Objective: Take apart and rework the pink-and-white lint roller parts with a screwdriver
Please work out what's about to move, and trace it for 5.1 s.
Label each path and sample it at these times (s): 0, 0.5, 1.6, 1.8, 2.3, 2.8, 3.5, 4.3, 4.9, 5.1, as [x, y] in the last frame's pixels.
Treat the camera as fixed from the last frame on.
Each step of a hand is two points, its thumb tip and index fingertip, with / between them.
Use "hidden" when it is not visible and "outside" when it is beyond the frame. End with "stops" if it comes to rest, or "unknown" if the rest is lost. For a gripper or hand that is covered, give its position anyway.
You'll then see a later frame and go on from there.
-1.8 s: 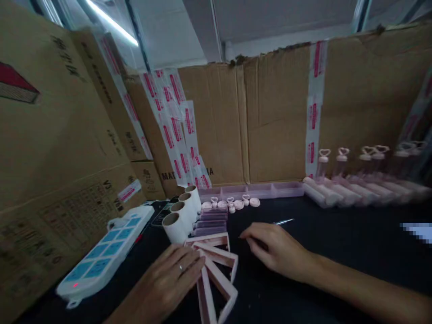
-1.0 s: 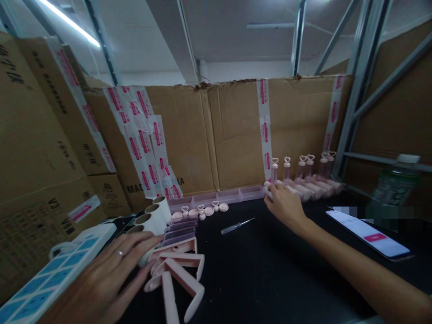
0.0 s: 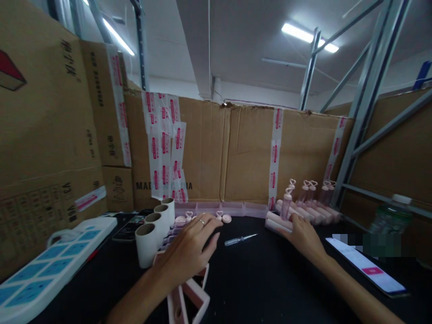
pink lint roller frame with heart-topped handle: [282, 222] [253, 221] [194, 208] [195, 206] [197, 206] [196, 207] [198, 207] [201, 211] [200, 211] [200, 214]
white adhesive roll: [277, 229] [249, 235] [204, 220] [204, 219] [205, 220] [204, 220] [205, 221] [207, 221] [207, 223] [208, 227]
translucent purple roller cover: [275, 231] [248, 239] [276, 215] [273, 212] [271, 207] [250, 213] [257, 214] [257, 223] [255, 222] [252, 224]
left hand: [215, 234]/[226, 227] [217, 228]/[218, 213] [194, 206]/[197, 207] [194, 206]/[195, 207] [195, 205]/[196, 209] [195, 205]/[196, 208] [196, 206]/[196, 207] [198, 206]/[200, 210] [199, 207]/[201, 211] [201, 208]/[204, 216]
right hand: [283, 227]/[289, 223] [256, 233]/[263, 220] [283, 212]/[288, 208] [278, 210]/[283, 205] [279, 207]/[283, 203] [256, 216]/[256, 210] [265, 217]/[265, 211] [261, 230]/[263, 227] [258, 228]/[262, 226] [259, 222]/[262, 219]

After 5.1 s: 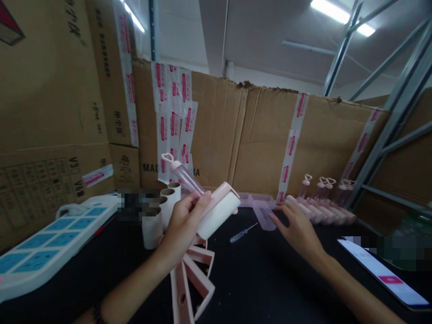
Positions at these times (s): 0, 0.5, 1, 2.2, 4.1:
pink lint roller frame with heart-topped handle: [212, 200] [228, 234] [242, 260] [216, 234] [219, 242]
white adhesive roll: [219, 215] [228, 255] [231, 281] [198, 235] [204, 232]
clear-handled screwdriver: [242, 234] [242, 234] [242, 234] [242, 234] [270, 253]
left hand: [213, 193]/[214, 203] [235, 223]/[234, 233] [242, 246]/[240, 239] [214, 210]/[209, 213] [221, 220]/[214, 221]
right hand: [270, 216]/[273, 212] [253, 231]/[243, 214] [249, 222]/[244, 221] [274, 250]/[269, 272] [261, 276]/[275, 260]

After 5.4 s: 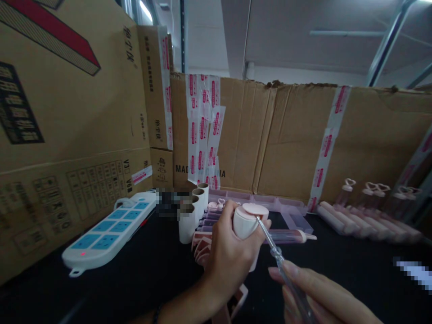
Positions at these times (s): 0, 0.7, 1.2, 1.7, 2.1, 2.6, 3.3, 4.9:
pink lint roller frame with heart-topped handle: [258, 239] [255, 239] [259, 240] [256, 241] [256, 241] [260, 240] [278, 260] [286, 255]
white adhesive roll: [244, 230] [238, 228] [245, 237] [244, 226] [243, 224] [238, 221] [236, 214] [270, 236]
clear-handled screwdriver: hidden hidden [307, 244] [308, 277] [306, 281] [303, 292] [318, 263] [342, 258]
round pink end cap: hidden hidden hidden hidden hidden [236, 206] hidden [266, 234]
left hand: [267, 221]/[250, 223] [259, 212]/[244, 215] [266, 210]/[253, 210] [263, 208]/[250, 213] [263, 213]/[247, 214] [260, 210]/[241, 211] [232, 188]/[241, 198] [288, 244]/[282, 223]

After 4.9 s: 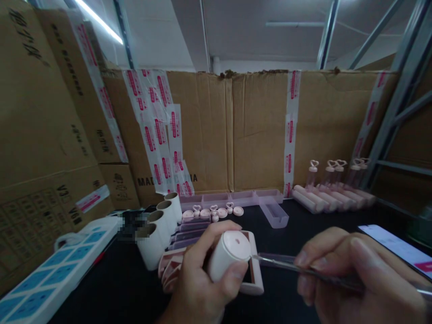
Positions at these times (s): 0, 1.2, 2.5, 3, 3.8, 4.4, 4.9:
white adhesive roll: [226, 258] [236, 262] [185, 219] [186, 219] [184, 223] [188, 227] [189, 228]
clear-handled screwdriver: [300, 267] [286, 246] [238, 215] [225, 224] [230, 259] [221, 284] [220, 289]
round pink end cap: [236, 244] [246, 252] [211, 232] stops
left hand: [245, 264]/[240, 237] [247, 276]/[251, 251] [198, 209]/[194, 211] [198, 210]/[194, 210] [174, 207]/[189, 208] [179, 212]/[194, 215] [177, 214]/[191, 213]
right hand: [353, 247]/[330, 288] [264, 261]/[244, 236] [228, 223]/[233, 220] [222, 235]/[224, 227] [202, 244]/[205, 226] [203, 260]/[202, 244] [207, 257]/[199, 243]

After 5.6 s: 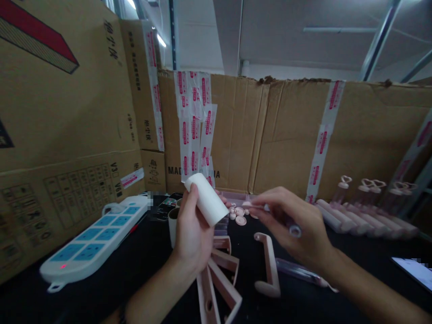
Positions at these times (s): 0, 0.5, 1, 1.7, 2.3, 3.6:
pink lint roller frame with heart-topped handle: [271, 265] [271, 265] [271, 265] [271, 265] [271, 265] [307, 219]
white adhesive roll: [207, 200] [124, 244] [142, 258] [160, 248] [168, 248] [193, 243]
clear-handled screwdriver: [289, 225] [248, 213] [245, 215] [246, 217] [254, 216] hidden
round pink end cap: [248, 205] [241, 219] [240, 220] [241, 220] [241, 221] [267, 214]
left hand: [198, 185]/[207, 184] [128, 231]/[110, 217] [153, 254]/[135, 238] [170, 243]/[157, 230] [176, 245]/[163, 232] [194, 212]/[192, 209]
right hand: [254, 210]/[251, 209] [240, 218]/[245, 216] [240, 223]/[243, 218] [239, 223]/[242, 220] [246, 219]/[247, 217] [327, 232]/[317, 239]

